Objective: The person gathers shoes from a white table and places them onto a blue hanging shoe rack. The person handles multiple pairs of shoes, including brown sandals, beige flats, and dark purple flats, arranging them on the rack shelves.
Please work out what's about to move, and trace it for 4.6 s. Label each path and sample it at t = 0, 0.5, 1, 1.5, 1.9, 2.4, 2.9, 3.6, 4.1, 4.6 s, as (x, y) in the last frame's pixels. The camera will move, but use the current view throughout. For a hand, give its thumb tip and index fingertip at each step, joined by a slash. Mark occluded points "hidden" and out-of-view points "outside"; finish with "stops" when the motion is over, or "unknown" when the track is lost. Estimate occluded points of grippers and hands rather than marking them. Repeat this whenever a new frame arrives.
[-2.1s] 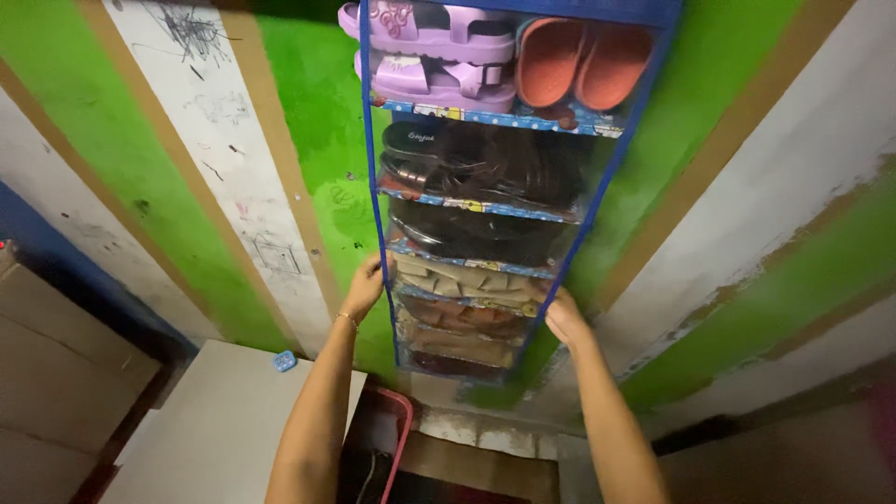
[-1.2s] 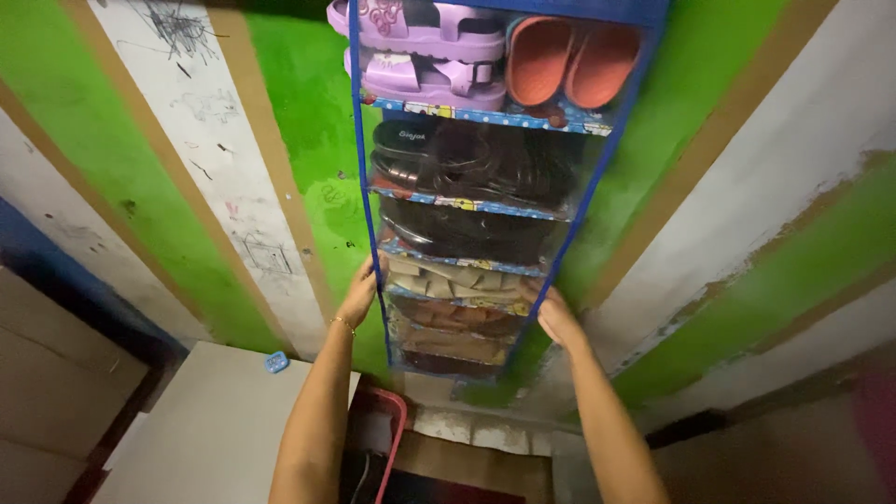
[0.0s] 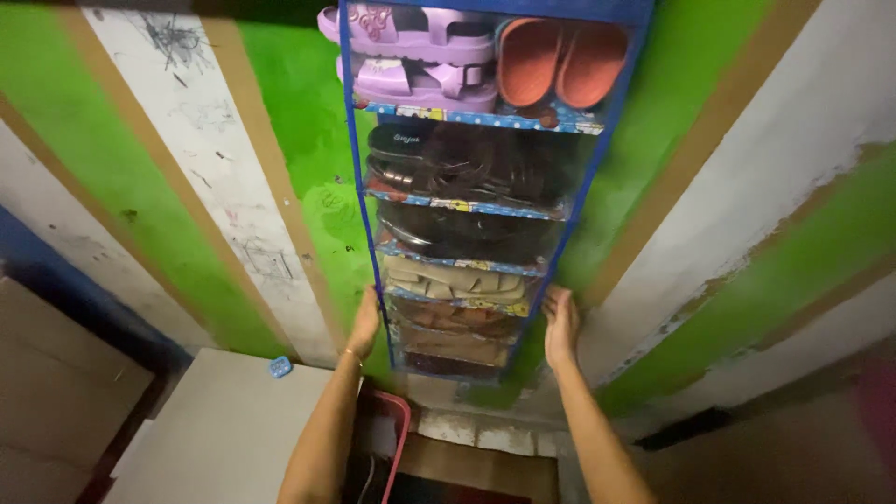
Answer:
blue hanging shoe rack: (468, 196) (476, 199) (467, 203) (469, 209) (472, 213) (469, 215) (465, 214) (468, 210) stops
left hand: (374, 287)/(375, 280) (391, 295)/(391, 294) (388, 305)/(388, 303) (401, 328)/(396, 335) (404, 331)/(397, 337) (399, 332)/(394, 339) (399, 332)/(392, 342) (401, 337)/(391, 345) (403, 337)/(394, 339) (409, 328)/(375, 305)
right hand: (560, 292)/(552, 287) (504, 329)/(518, 324) (503, 331)/(519, 322) (486, 362)/(508, 355) (486, 370)/(507, 358) (479, 366)/(504, 370) (484, 367)/(499, 364) (483, 359)/(500, 365) (488, 359)/(505, 360) (492, 345)/(537, 326)

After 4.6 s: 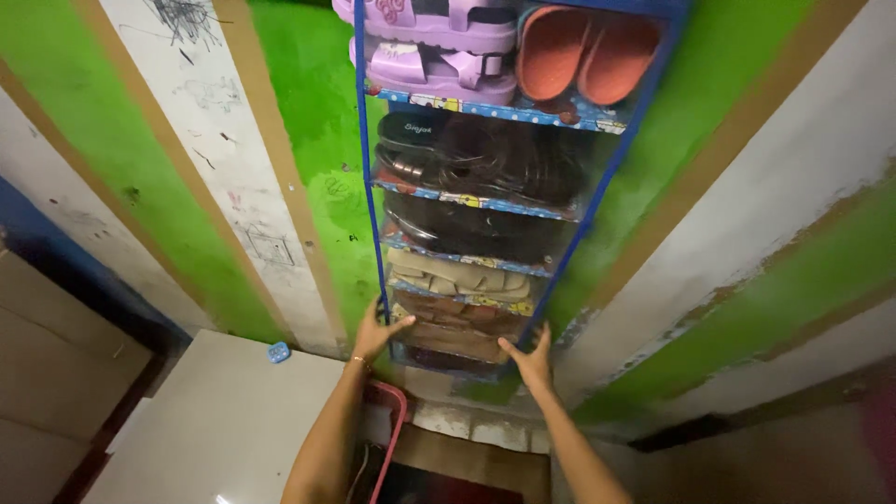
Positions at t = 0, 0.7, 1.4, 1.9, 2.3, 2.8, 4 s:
left hand: (416, 318)/(381, 294) (406, 293)/(394, 285) (413, 296)/(397, 289) (425, 298)/(402, 281) (411, 292)/(398, 278) (399, 267)/(381, 249) (459, 277)/(445, 231)
right hand: (498, 339)/(544, 322) (504, 327)/(525, 319) (505, 330)/(534, 311) (508, 326)/(523, 314) (502, 342)/(520, 323) (511, 309)/(547, 282) (477, 286)/(503, 249)

